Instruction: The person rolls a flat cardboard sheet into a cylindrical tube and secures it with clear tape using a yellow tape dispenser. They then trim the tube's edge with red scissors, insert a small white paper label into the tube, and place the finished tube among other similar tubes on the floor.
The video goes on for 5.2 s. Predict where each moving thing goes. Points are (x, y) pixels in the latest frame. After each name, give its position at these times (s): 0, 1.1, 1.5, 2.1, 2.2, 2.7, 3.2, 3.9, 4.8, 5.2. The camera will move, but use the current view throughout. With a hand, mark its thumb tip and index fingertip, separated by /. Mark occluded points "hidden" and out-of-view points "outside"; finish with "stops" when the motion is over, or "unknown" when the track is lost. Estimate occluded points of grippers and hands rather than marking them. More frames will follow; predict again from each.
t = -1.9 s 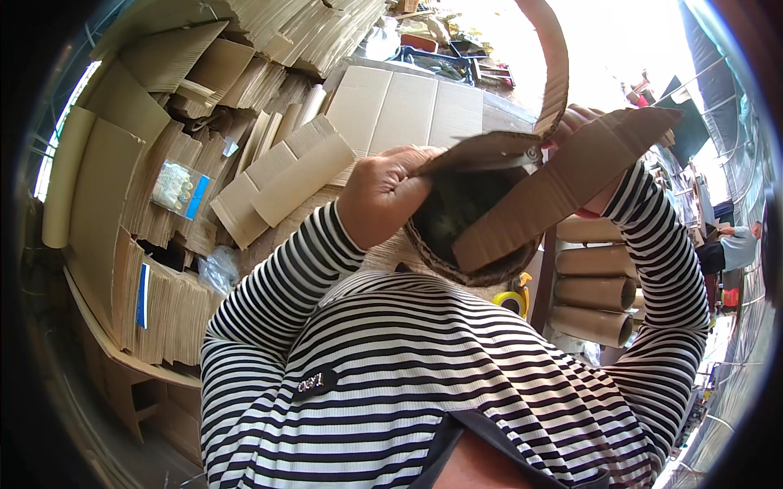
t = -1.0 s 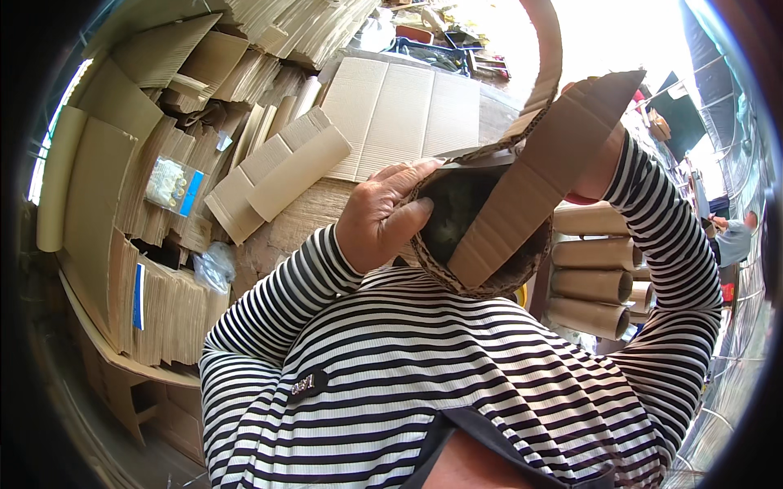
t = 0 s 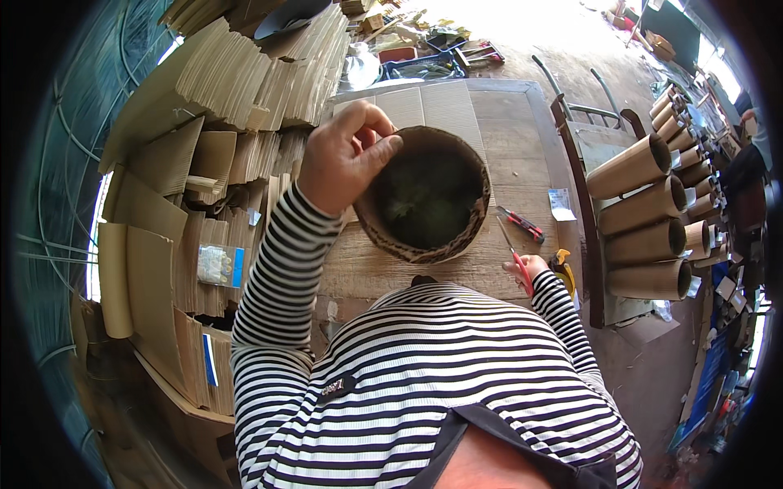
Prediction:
wide cardboard tube with plant: (423, 196) (441, 168) (429, 170) (404, 184) (401, 186) (393, 202) (399, 207) (398, 203) (404, 190) (398, 193)
red-handled scissors: (517, 260) (553, 196) (507, 140) (479, 155) (477, 158) (451, 162) (450, 169) (452, 168) (476, 165) (478, 170)
left hand: (387, 146)/(389, 121) (381, 171)/(398, 133) (390, 179)/(425, 133) (370, 166)/(391, 150) (371, 154)/(395, 151) (378, 165)/(381, 167) (381, 174)/(377, 168) (372, 182)/(385, 177) (385, 186)/(392, 144) (371, 176)/(374, 143)
right hand: (501, 266)/(508, 272) (531, 202)/(536, 196) (468, 147)/(482, 131) (443, 171)/(469, 162) (441, 172)/(466, 166) (419, 179)/(448, 170) (420, 189)/(450, 167) (426, 185)/(455, 167) (443, 181)/(468, 173) (451, 182)/(464, 170)

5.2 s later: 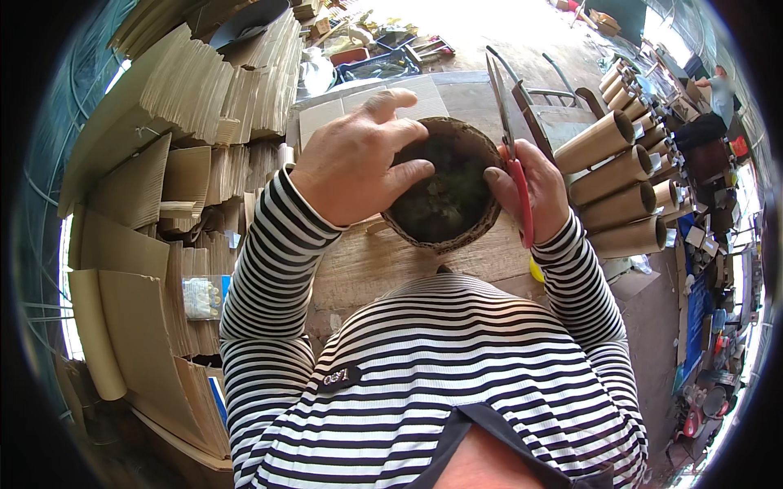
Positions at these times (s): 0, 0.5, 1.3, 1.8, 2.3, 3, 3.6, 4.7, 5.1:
wide cardboard tube with plant: (444, 186) (449, 188) (458, 181) (485, 204) (481, 215) (482, 233) (482, 254) (463, 210) (461, 171)
red-handled scissors: (513, 159) (513, 163) (542, 153) (549, 174) (554, 191) (551, 200) (537, 206) (540, 156) (519, 229)
left hand: (425, 171)/(419, 137) (431, 172)/(420, 139) (413, 158)/(426, 126) (439, 184)/(452, 140) (429, 197)/(450, 148) (435, 227)/(458, 169) (432, 243)/(463, 166) (423, 223)/(421, 167) (409, 151)/(394, 114)
right hand: (489, 171)/(498, 160) (490, 173)/(500, 161) (525, 171)/(538, 152) (566, 206)/(573, 164) (577, 225)/(583, 185) (576, 217)/(583, 195) (567, 213)/(570, 190) (530, 155)/(539, 150) (501, 233)/(508, 230)

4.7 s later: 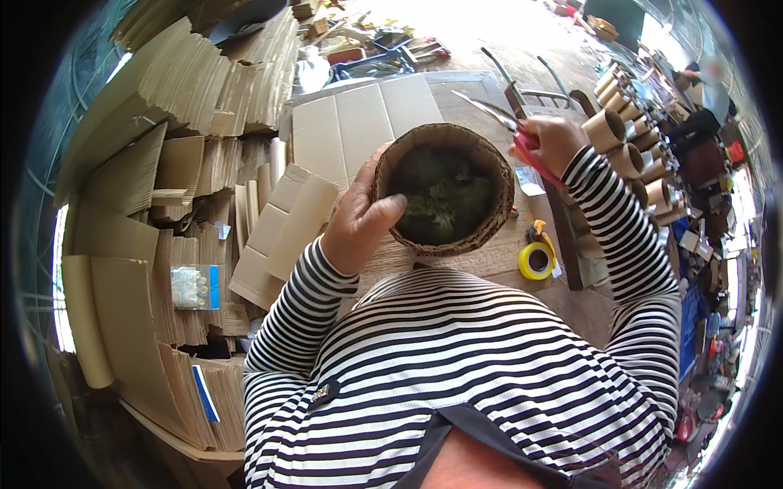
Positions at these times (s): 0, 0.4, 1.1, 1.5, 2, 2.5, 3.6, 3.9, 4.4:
wide cardboard tube with plant: (443, 191) (441, 153) (447, 142) (450, 139) (462, 150) (428, 174) (392, 170) (392, 170) (399, 185)
red-handled scissors: (516, 132) (490, 219) (483, 247) (482, 251) (485, 247) (491, 252) stops
white paper label: (530, 181) (530, 181) (530, 181) (530, 181) (530, 181) (527, 181) (527, 215) (535, 250) (523, 246)
left hand: (399, 200)/(401, 148) (387, 128)/(375, 97) (391, 137)/(373, 107) (437, 182)/(431, 155) (433, 187)/(417, 161) (402, 209)/(356, 195) (499, 270)/(500, 223) (503, 286)/(505, 261) (376, 137)/(371, 101)
right hand: (514, 143)/(525, 138) (489, 227)/(497, 225) (481, 263)/(495, 249) (481, 264)/(486, 256) (482, 262)/(481, 261) (533, 198)/(530, 186) (540, 252)/(543, 246) (539, 272)/(535, 241) (525, 245)/(528, 228)

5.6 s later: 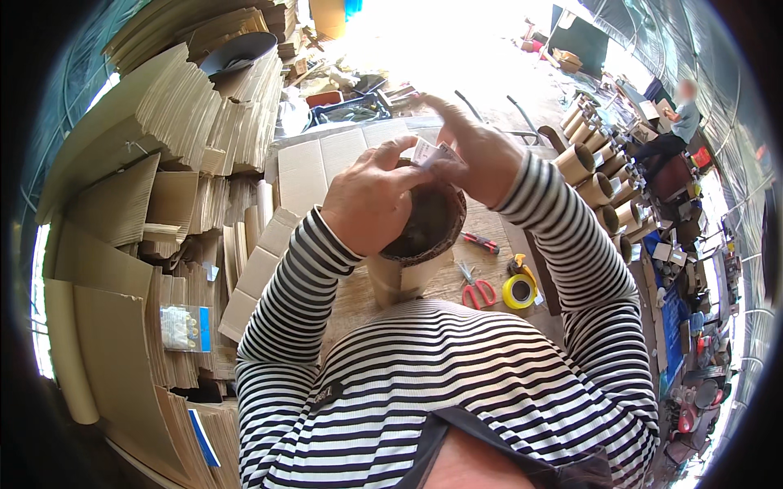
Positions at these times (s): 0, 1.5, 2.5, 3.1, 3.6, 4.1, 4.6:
wide cardboard tube with plant: (416, 238) (605, 293) (646, 381) (650, 397) (671, 385) (671, 374) (686, 325)
white paper label: (433, 154) (667, 281) (731, 384) hidden (728, 366) (713, 358) (721, 308)
narrow labeled cardboard tube: (621, 222) (621, 222) (621, 222) (621, 222) (621, 222) (621, 222) (591, 218)
left hand: (400, 194)/(423, 177) (532, 292)/(541, 287) (506, 323)/(499, 325) (571, 337)/(565, 339) (601, 339)/(595, 337) (629, 273)/(626, 270) (587, 203)/(572, 202)
right hand: (442, 161)/(431, 97) (608, 360)/(630, 337) (645, 389)/(649, 399) (652, 397)/(653, 407) (675, 395)/(680, 398) (680, 379)/(683, 384) (694, 330)/(698, 335)

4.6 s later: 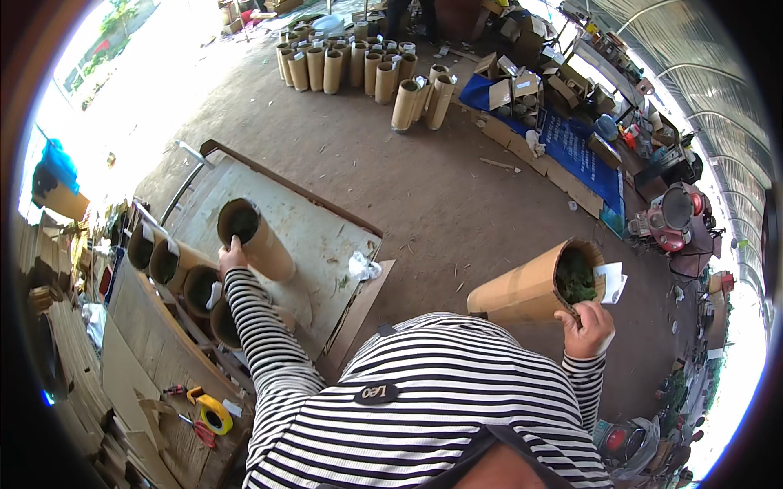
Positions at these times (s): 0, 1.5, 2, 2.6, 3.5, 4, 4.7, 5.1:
wide cardboard tube with plant: (538, 284) (411, 99) (377, 100) (392, 105) (403, 120) (392, 111) stops
white paper label: (609, 282) (423, 29) (394, 29) (392, 43) (403, 59) stops
narrow labeled cardboard tube: (256, 238) (236, 179) (300, 78) (356, 85) (369, 87) stops
left hand: (227, 237)/(221, 248) (185, 198)/(185, 198) (266, 88)/(265, 89) (343, 99)/(343, 100) (358, 109)/(357, 114) (328, 164)/(325, 173) (305, 215)/(301, 220) (356, 252)/(354, 255)
right hand: (555, 310)/(576, 308) (412, 55)/(419, 50) (387, 54)/(392, 51) (386, 65)/(390, 62) (398, 80)/(397, 76) (415, 106)/(414, 107) (370, 119)/(369, 120) (209, 197)/(211, 198)

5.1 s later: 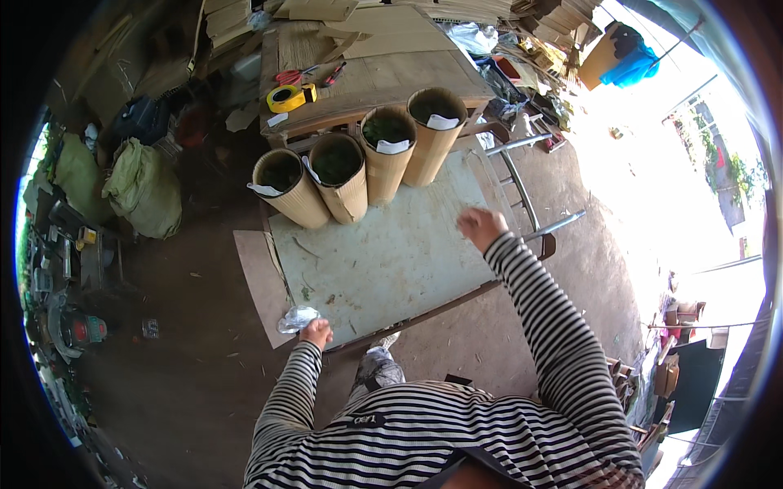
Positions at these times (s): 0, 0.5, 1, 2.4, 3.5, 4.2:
narrow labeled cardboard tube: (432, 134) (443, 129) (447, 162) (566, 341) (512, 430) (512, 430)
narrow labeled cardboard tube: (387, 153) (399, 149) (413, 198) (537, 374) (520, 411) (512, 403)
left hand: (328, 329)/(328, 324) (333, 369)/(333, 366) (384, 301)/(388, 304) (480, 361)/(474, 368) (445, 385)/(440, 378) (479, 381)/(473, 376)
right hand: (457, 224)/(459, 225) (416, 128)/(423, 121) (451, 184)/(457, 183) (573, 373)/(574, 371) (510, 434)/(509, 432) (501, 450)/(499, 448)

